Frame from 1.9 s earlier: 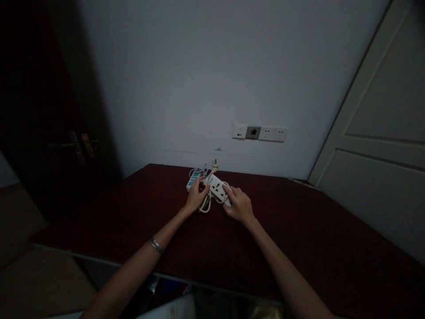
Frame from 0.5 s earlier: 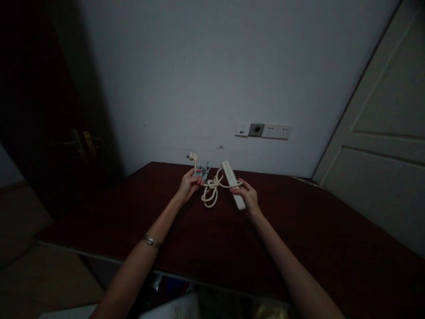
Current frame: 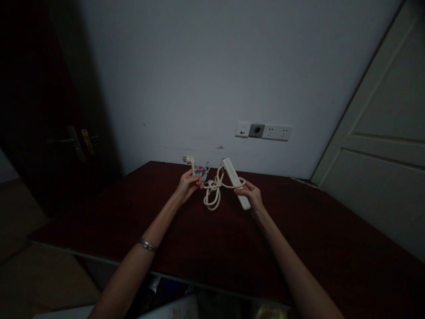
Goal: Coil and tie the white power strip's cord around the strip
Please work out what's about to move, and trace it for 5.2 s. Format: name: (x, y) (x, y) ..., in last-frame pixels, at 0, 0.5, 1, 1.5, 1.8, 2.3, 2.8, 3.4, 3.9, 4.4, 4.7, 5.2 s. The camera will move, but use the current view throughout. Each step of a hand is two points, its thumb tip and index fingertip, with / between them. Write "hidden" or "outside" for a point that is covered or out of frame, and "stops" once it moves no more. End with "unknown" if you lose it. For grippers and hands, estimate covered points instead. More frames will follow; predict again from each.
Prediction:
white power strip with cord: (236, 183) (239, 180) (235, 185) (236, 188) (225, 202) (226, 185) (228, 184) (226, 185) (212, 174) (215, 169) (214, 171) (212, 177)
left hand: (201, 176)/(202, 172) (191, 170)/(195, 173) (184, 162)/(188, 169) (196, 130)/(199, 136) (215, 124)/(213, 129) (222, 110)/(223, 112) (246, 103)/(243, 109) (239, 163)/(241, 158) (225, 166)/(229, 155) (228, 161)/(228, 152) (228, 163)/(228, 151) (230, 164)/(231, 153)
right hand: (235, 190)/(238, 178) (238, 191)/(244, 172) (236, 195)/(237, 177) (239, 194)/(231, 184) (228, 203)/(218, 192) (246, 176)/(235, 165) (240, 114)/(235, 125) (275, 117)/(270, 119) (284, 133)/(284, 129) (286, 129)/(287, 123) (280, 129)/(278, 123) (286, 131)/(288, 129)

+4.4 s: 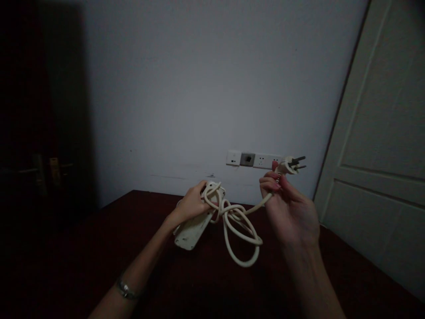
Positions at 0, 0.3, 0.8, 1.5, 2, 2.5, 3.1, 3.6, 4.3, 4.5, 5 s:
white power strip with cord: (199, 220) (197, 223) (196, 230) (207, 217) (207, 217) (204, 217) (206, 225) (209, 226) (206, 225) (200, 222) (197, 224)
left hand: (217, 205)/(217, 191) (216, 207)/(217, 191) (218, 210)/(221, 194) (224, 199)/(217, 187) (217, 193)/(211, 182) (219, 197)/(214, 182) (223, 209)/(223, 191) (224, 208)/(223, 189) (221, 200)/(219, 188) (213, 196)/(214, 186) (205, 198)/(213, 193)
right hand: (280, 176)/(281, 168) (274, 175)/(270, 165) (280, 173)/(282, 170) (252, 183)/(250, 178) (226, 223)/(219, 194) (243, 219)/(227, 195) (252, 217)/(236, 195) (248, 206)/(240, 192) (251, 180)/(241, 187) (245, 186)/(242, 197) (251, 189)/(251, 190)

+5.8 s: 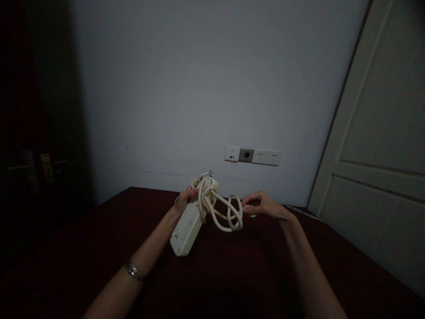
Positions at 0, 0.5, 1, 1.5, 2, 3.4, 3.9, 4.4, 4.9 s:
white power strip with cord: (193, 220) (193, 218) (198, 210) (194, 204) (197, 215) (195, 220) (204, 228) (215, 228) (213, 226)
left hand: (200, 190)/(207, 182) (198, 184)/(203, 184) (203, 178)/(206, 181) (200, 177)/(200, 174) (209, 197)/(211, 177) (208, 195)/(212, 190) (211, 198)/(215, 201) (224, 190)/(224, 185) (226, 202)/(232, 197)
right hand: (243, 212)/(241, 211) (243, 220)/(240, 217) (233, 227)/(233, 226) (227, 210)/(225, 209) (247, 190)/(246, 191) (242, 195)/(242, 173) (238, 188)/(239, 192) (233, 188)/(238, 192) (233, 187)/(237, 195)

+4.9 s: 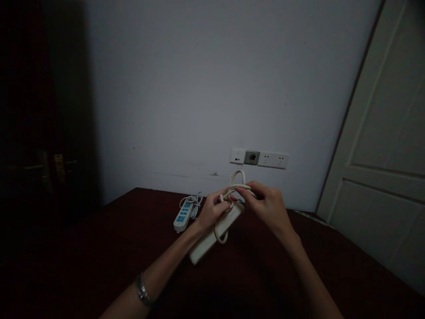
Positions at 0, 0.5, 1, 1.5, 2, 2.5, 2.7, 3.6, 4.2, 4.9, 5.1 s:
white power strip with cord: (218, 230) (217, 238) (212, 239) (209, 256) (215, 278) (208, 271) (212, 270) (215, 263) (215, 261) (210, 248) (213, 235)
left hand: (231, 205)/(237, 200) (234, 208)/(235, 192) (227, 213)/(238, 203) (225, 230)/(242, 221) (225, 193)/(238, 222) (230, 194)/(232, 218) (232, 199)/(232, 224) (232, 203)/(235, 212) (228, 205)/(225, 210) (213, 190)/(211, 195) (205, 183)/(208, 189)
right hand: (238, 190)/(242, 198) (242, 186)/(241, 194) (242, 186)/(246, 171) (242, 192)/(244, 190) (230, 201)/(233, 200) (230, 201)/(229, 193) (229, 202)/(229, 196) (232, 204)/(231, 187) (236, 206)/(233, 188) (239, 216)/(237, 207) (230, 207)/(229, 198)

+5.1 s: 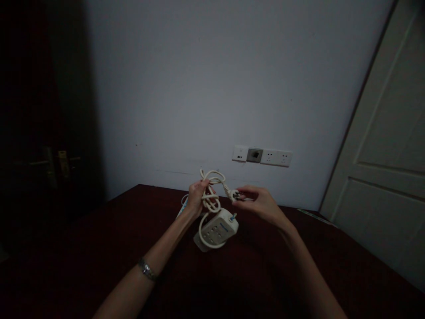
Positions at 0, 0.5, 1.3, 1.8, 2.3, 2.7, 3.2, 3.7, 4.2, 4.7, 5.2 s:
white power strip with cord: (216, 231) (221, 231) (217, 235) (220, 240) (222, 244) (222, 245) (218, 237) (218, 233) (227, 227) (222, 224) (226, 229)
left hand: (209, 180)/(211, 186) (209, 176)/(215, 177) (216, 177)/(228, 180) (217, 179)/(225, 182) (221, 183)/(222, 183) (221, 184)/(222, 184) (211, 183)/(210, 182) (211, 181)/(208, 180) (210, 186)/(210, 184) (209, 187)/(208, 185) (213, 185)/(211, 184)
right hand: (233, 203)/(232, 195) (225, 195)/(224, 185) (225, 192)/(226, 182) (225, 193)/(226, 182) (225, 194)/(226, 182) (223, 195)/(223, 183) (218, 204)/(220, 195) (217, 202)/(220, 200) (221, 199)/(221, 198) (221, 198)/(222, 193) (226, 195)/(230, 178)

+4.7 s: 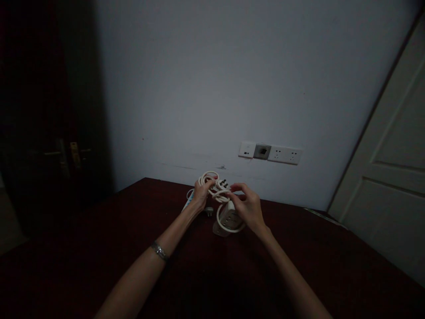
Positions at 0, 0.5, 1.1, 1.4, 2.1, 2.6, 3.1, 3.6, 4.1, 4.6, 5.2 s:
white power strip with cord: (229, 218) (234, 223) (237, 220) (245, 215) (243, 214) (237, 220) (232, 225) (249, 215) (250, 220) (263, 218) (259, 232)
left hand: (216, 181)/(215, 180) (221, 179)/(219, 179) (225, 174)/(221, 171) (225, 181)/(222, 168) (232, 190)/(230, 182) (230, 189)/(227, 182) (230, 189)/(226, 178) (225, 190)/(225, 186) (213, 161)/(215, 164) (219, 183)/(215, 190) (222, 193)/(227, 196)
right hand: (229, 192)/(230, 188) (234, 189)/(238, 173) (238, 188)/(235, 176) (245, 185)/(242, 173) (241, 186)/(240, 178) (237, 187)/(239, 186) (234, 189)/(236, 193) (247, 185)/(246, 183) (243, 196)/(238, 196) (252, 192)/(247, 188) (245, 196)/(246, 197)

